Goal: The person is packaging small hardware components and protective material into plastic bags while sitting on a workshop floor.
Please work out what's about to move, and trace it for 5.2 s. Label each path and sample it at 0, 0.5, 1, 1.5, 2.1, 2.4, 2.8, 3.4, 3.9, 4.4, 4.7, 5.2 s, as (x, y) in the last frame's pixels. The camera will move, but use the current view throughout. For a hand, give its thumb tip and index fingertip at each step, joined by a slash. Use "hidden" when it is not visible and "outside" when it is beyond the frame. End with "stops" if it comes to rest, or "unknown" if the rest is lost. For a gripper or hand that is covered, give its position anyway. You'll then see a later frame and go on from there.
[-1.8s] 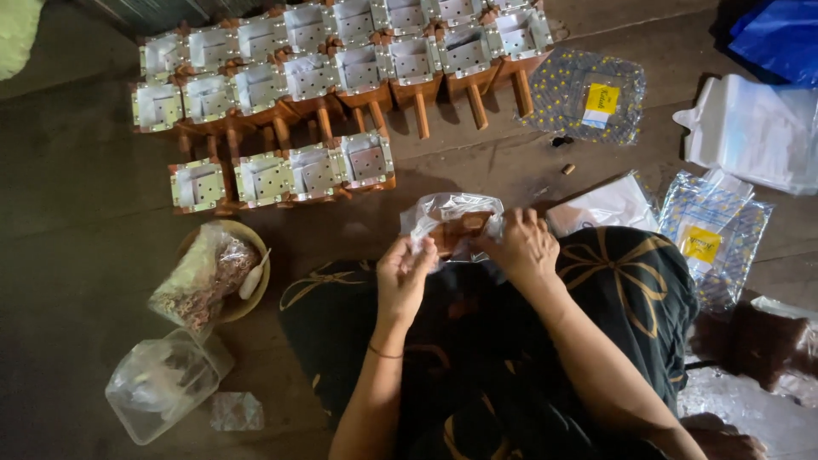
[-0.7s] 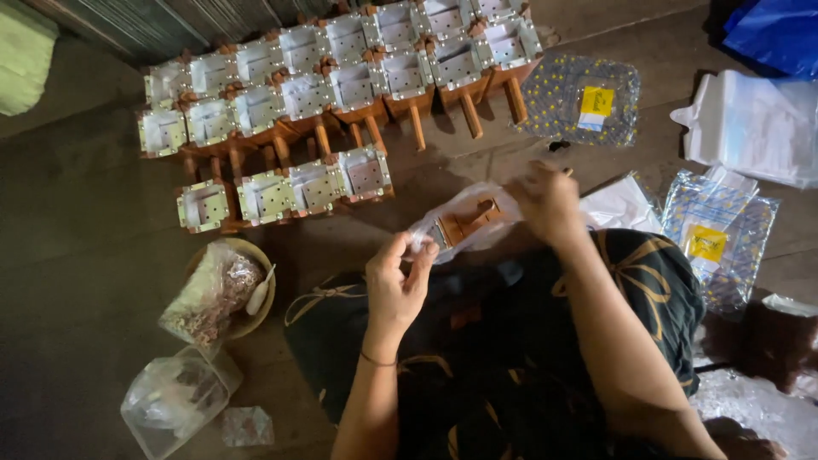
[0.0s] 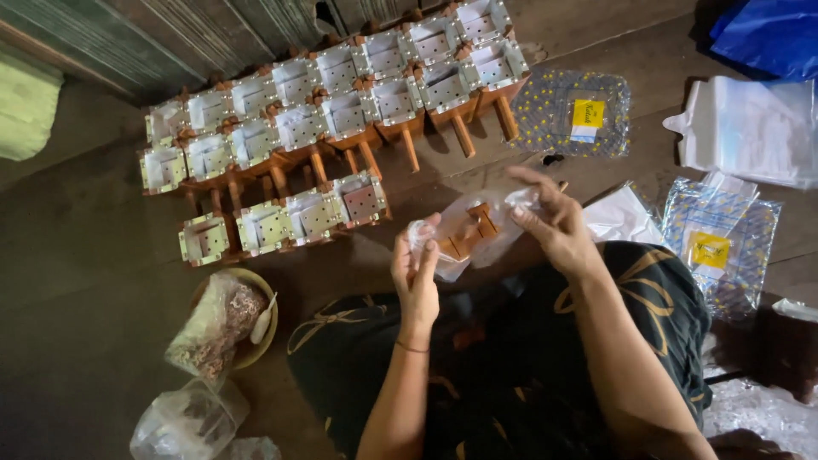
wooden holder with metal top and handle: (467, 231) (463, 243) (465, 256) (461, 264) (455, 269) (450, 272) (452, 272) (451, 262) (456, 272) (439, 274) (435, 273) (442, 277)
clear plastic bag: (470, 230) (463, 238) (461, 247) (460, 259) (453, 262) (448, 265) (452, 266) (451, 255) (458, 266) (436, 267) (437, 266) (446, 272)
left hand: (435, 239)/(431, 224) (438, 226)/(426, 206) (457, 248)/(440, 197) (447, 239)/(433, 218) (433, 247)/(427, 214) (434, 247)/(432, 223) (437, 248)/(441, 242) (423, 250)/(423, 250) (452, 248)/(440, 214) (424, 247)/(416, 207) (419, 250)/(404, 202) (441, 244)/(442, 234)
right hand: (506, 213)/(509, 217) (471, 215)/(474, 211) (451, 233)/(458, 243) (456, 259)/(448, 243) (455, 254)/(440, 240) (454, 258)/(441, 245) (456, 255)/(443, 244) (482, 237)/(484, 233) (433, 238)/(440, 237) (435, 248)/(434, 246) (433, 248)/(441, 232) (452, 242)/(457, 239)

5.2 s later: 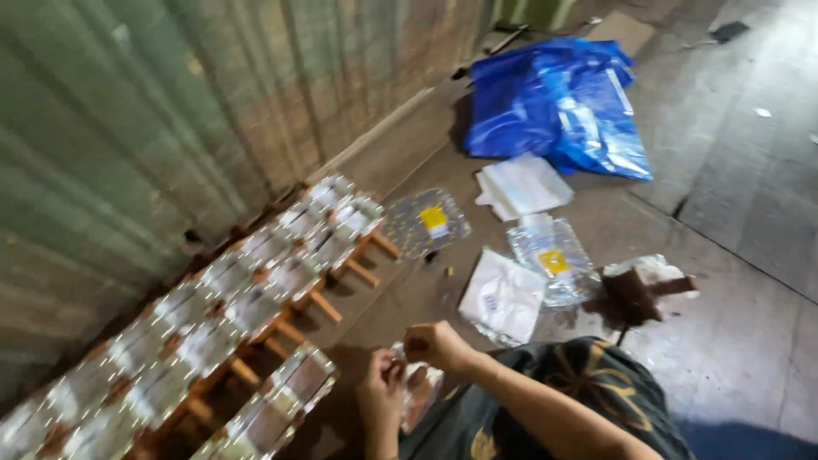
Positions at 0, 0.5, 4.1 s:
wooden holder with metal top and handle: (417, 394) (447, 367) hidden
clear plastic bag: (417, 387) (447, 361) hidden
dark wooden holder wrapped in plastic: (644, 289) (672, 276) outside
left hand: (397, 366)/(394, 357) (471, 390)/(426, 355) (422, 384)/(406, 364)
right hand: (407, 358)/(410, 352) (608, 270)/(652, 269) outside

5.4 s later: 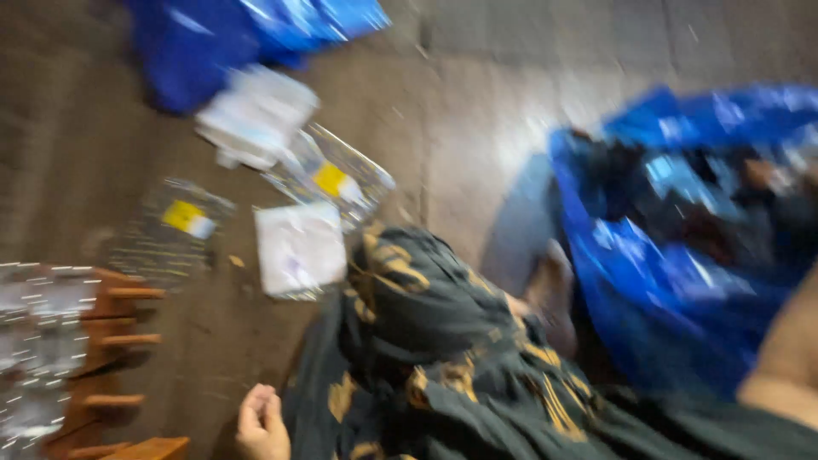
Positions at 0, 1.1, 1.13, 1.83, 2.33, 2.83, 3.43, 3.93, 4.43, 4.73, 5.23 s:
large open blue plastic bag: (697, 243) (701, 229) (701, 228) (647, 214) (645, 251) (586, 254) (526, 228) stops
stack of clear plastic bags: (258, 115) (258, 115) (258, 115) (258, 115) (258, 115) (258, 115) (258, 115) (258, 115) (262, 138) (252, 158) (242, 145)
left hand: (270, 395)/(264, 387) (436, 284)/(434, 267) (439, 286)/(438, 269) (381, 353)/(369, 339) (373, 366)/(368, 352) (333, 389)/(311, 389) outside (298, 418)/(258, 418) (292, 409)/(272, 411) (286, 412)/(265, 413) (262, 397)/(224, 404)

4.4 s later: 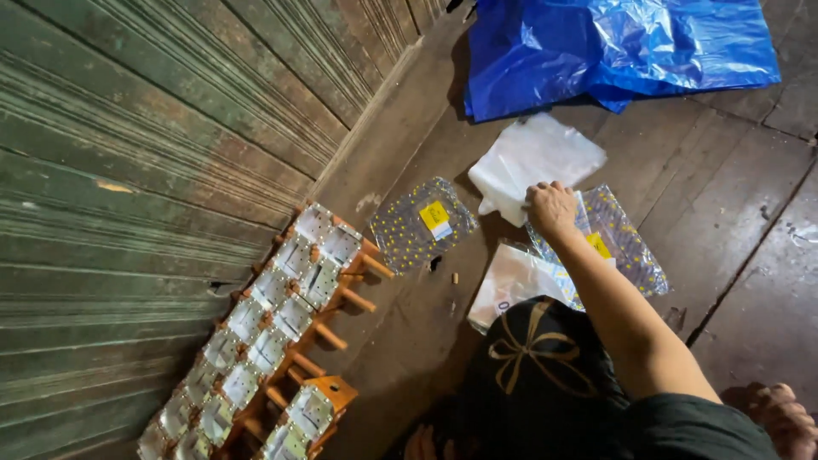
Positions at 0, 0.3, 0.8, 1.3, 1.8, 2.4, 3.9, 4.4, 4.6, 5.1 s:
stack of clear plastic bags: (537, 164) (523, 186) (533, 186) (526, 228) stops
clear plastic bag: hidden hidden (480, 220) (472, 429) outside outside outside outside outside outside
left hand: (449, 436)/(431, 421) (446, 440)/(428, 424) (436, 417)/(406, 400) (459, 457)/(439, 404) outside/(375, 438) outside/(377, 452) outside outside outside outside
right hand: (522, 208)/(530, 199) (522, 225)/(553, 195) (529, 257)/(517, 246) outside (446, 441)/(450, 388) outside (449, 456)/(419, 450) outside outside outside/(386, 431)

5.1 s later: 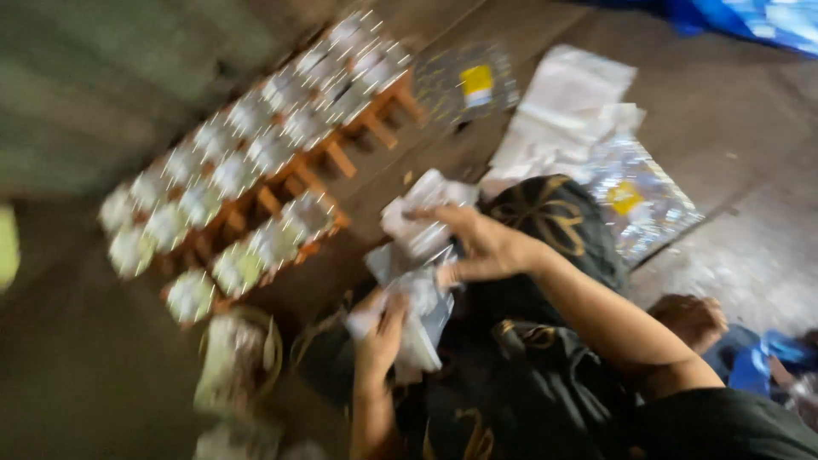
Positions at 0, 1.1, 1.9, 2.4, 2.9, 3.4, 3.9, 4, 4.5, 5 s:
clear plastic bag: (409, 313) (366, 299) (338, 298) (344, 325) (351, 346) (373, 286) (379, 281) (377, 283) (357, 294) (382, 287)
wooden holder with metal top and handle: (311, 216) (311, 216) (311, 216) (305, 212) (345, 236) (432, 208) (445, 203) (460, 185) (413, 271) (380, 289)
left hand: (403, 293)/(404, 291) (319, 311)/(317, 306) (280, 342)/(277, 339) (348, 376)/(342, 381) (335, 380)/(349, 373) (342, 315)/(350, 293) (345, 304)/(340, 275) (344, 302)/(337, 275) (346, 308)/(347, 289) (357, 293)/(350, 280)
right hand: (443, 273)/(415, 216) (406, 287)/(411, 285) (408, 260)/(411, 277) (338, 221)/(321, 215) (371, 254)/(368, 251) (434, 224)/(432, 208) (473, 197)/(467, 184) (485, 189)/(487, 182) (428, 282)/(432, 263) (412, 263)/(418, 267)

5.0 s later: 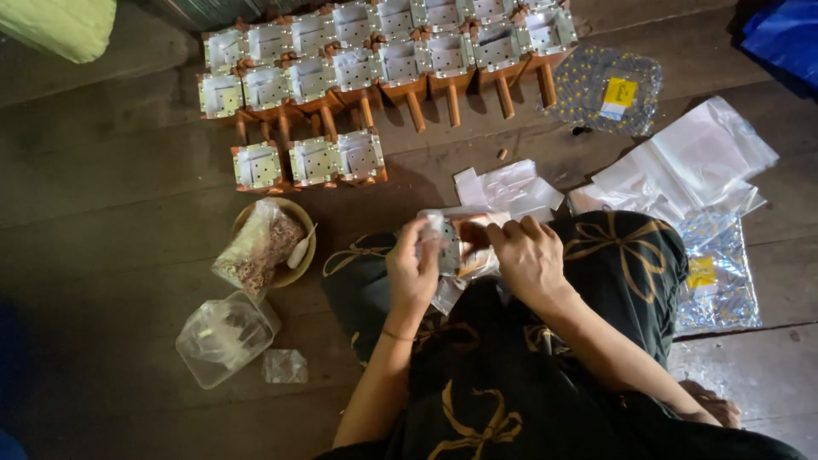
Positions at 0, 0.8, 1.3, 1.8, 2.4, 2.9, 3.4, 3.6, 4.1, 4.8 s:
clear plastic bag: (460, 243) (479, 215) (494, 210) (487, 207) (488, 210) (476, 214) (464, 219) (464, 222) (463, 216) (473, 213)
wooden holder with metal top and handle: (456, 244) (487, 210) (496, 203) (498, 204) (498, 211) (482, 214) (472, 219) (472, 221) (470, 215) (479, 212)
left hand: (440, 236)/(438, 221) (447, 221)/(452, 224) (458, 211)/(448, 209) (454, 179)/(457, 179) (461, 210)/(464, 180) (457, 205)/(446, 185) (456, 205)/(465, 187) (454, 208)/(464, 193) (431, 207)/(431, 205) (464, 197)/(462, 190)
right hand: (493, 235)/(497, 242) (493, 219)/(521, 195) (548, 194)/(539, 195) (526, 170)/(520, 173) (465, 200)/(480, 204) (481, 194)/(476, 189) (472, 212)/(466, 200) (466, 217)/(460, 200) (496, 209)/(497, 210) (475, 183)/(481, 182)

